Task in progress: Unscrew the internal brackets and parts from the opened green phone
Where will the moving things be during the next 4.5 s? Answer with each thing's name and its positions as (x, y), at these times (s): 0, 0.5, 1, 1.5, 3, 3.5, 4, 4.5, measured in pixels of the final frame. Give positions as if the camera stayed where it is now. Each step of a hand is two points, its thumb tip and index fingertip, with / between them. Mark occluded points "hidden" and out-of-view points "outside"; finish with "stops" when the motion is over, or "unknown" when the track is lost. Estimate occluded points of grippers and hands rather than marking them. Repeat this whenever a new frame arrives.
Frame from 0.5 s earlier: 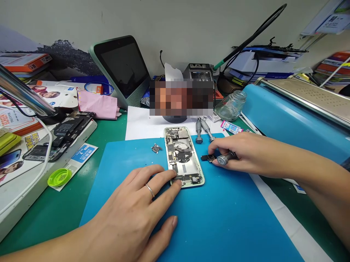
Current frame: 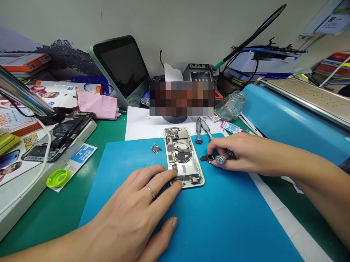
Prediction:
gray precision screwdriver: (225, 158) (226, 166) (211, 178) (213, 178) hidden (248, 163) (247, 151) (238, 153)
small black phone component: (208, 158) (206, 164) (192, 176) (193, 177) (196, 178) stops
left hand: (174, 210)/(184, 183) (175, 210)/(186, 184) (184, 230)/(189, 182) (188, 238)/(192, 184) (194, 182)/(198, 177) stops
right hand: (214, 161)/(208, 159) (214, 165)/(209, 165) (207, 177)/(196, 176) (201, 182)/(197, 178) unknown

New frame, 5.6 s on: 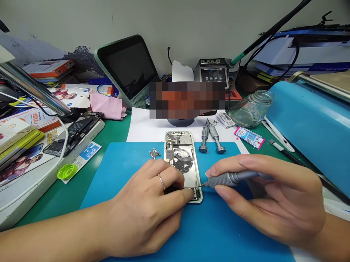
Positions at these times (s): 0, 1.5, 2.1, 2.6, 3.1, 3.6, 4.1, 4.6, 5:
gray precision screwdriver: (236, 178) (234, 177) (229, 176) (230, 178) (221, 196) (213, 212) (216, 212) (215, 207) (217, 206)
small black phone component: (194, 194) (193, 194) (193, 193) (191, 193) (190, 192) (186, 193) (189, 194) stops
left hand: (180, 202)/(191, 200) (183, 201)/(195, 190) (183, 200)/(192, 192) (183, 196)/(193, 187) (185, 196)/(190, 188) (185, 193)/(190, 192) (182, 182)/(189, 186) (182, 183)/(191, 191) (183, 184)/(191, 191)
right hand: (220, 183)/(231, 158) (220, 184)/(234, 158) (216, 180)/(220, 161) (218, 183)/(226, 161) (218, 210)/(202, 212) (197, 202)/(193, 199) (197, 201)/(191, 194) (196, 197)/(192, 193) (198, 196)/(194, 195)

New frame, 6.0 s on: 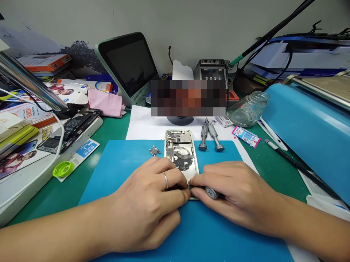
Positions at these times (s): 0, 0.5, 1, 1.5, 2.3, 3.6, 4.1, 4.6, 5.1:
gray precision screwdriver: (212, 192) (209, 192) (226, 177) (232, 176) (287, 166) (244, 162) (266, 162) (227, 153) (234, 157)
left hand: (180, 200)/(191, 202) (179, 197)/(191, 203) (179, 198)/(191, 204) (179, 195)/(193, 201) (177, 198)/(205, 200) (181, 198)/(205, 199) (186, 193)/(195, 190) (193, 190)/(192, 186) (187, 185)/(188, 190)
right hand: (195, 185)/(192, 189) (195, 183)/(196, 191) (212, 170)/(212, 174) (218, 168)/(214, 171) (264, 162)/(287, 155) (229, 166)/(237, 136) (240, 165)/(279, 122) (221, 151)/(234, 117) (226, 159)/(253, 121)

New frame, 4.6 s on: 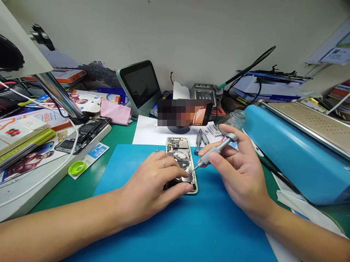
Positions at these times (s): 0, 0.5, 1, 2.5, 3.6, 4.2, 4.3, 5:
left hand: (190, 184)/(190, 181) (186, 180)/(186, 185) (185, 180)/(187, 186) (182, 178)/(186, 184) stops
right hand: (210, 151)/(218, 129) (213, 157)/(228, 131) (208, 161)/(224, 135) (205, 165)/(221, 137) (205, 164)/(220, 136) stops

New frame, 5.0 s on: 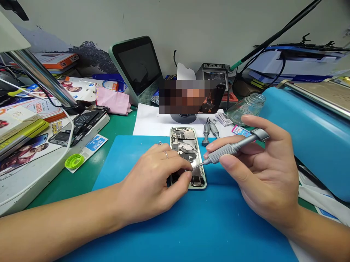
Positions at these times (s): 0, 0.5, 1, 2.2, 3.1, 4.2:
gray precision screwdriver: (231, 150) (244, 146) (243, 143) (235, 154) (225, 161) (223, 167)
left hand: (188, 170)/(193, 174) (194, 189)/(197, 188) (192, 195)/(202, 190) (192, 199)/(201, 194) (191, 196)/(199, 193) (191, 197)/(202, 192)
right hand: (219, 154)/(243, 120) (230, 150)/(275, 105) (228, 148)/(265, 109) (218, 162)/(248, 122) (213, 170)/(226, 137) (226, 175)/(221, 145)

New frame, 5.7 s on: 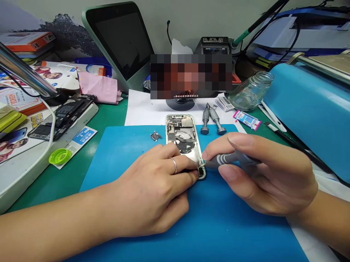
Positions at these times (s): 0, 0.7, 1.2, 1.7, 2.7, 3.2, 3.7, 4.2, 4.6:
gray precision screwdriver: (227, 160) (227, 169) (228, 158) (226, 159) (224, 152) (227, 153) (227, 152) (226, 153) (243, 137)
left hand: (190, 189)/(203, 182) (191, 186)/(198, 188) (190, 188)/(204, 182) (190, 186)/(202, 182) (190, 186)/(202, 180) (191, 186)/(201, 185) (190, 183)/(202, 182) (190, 185)/(202, 183) (186, 176)/(201, 173)

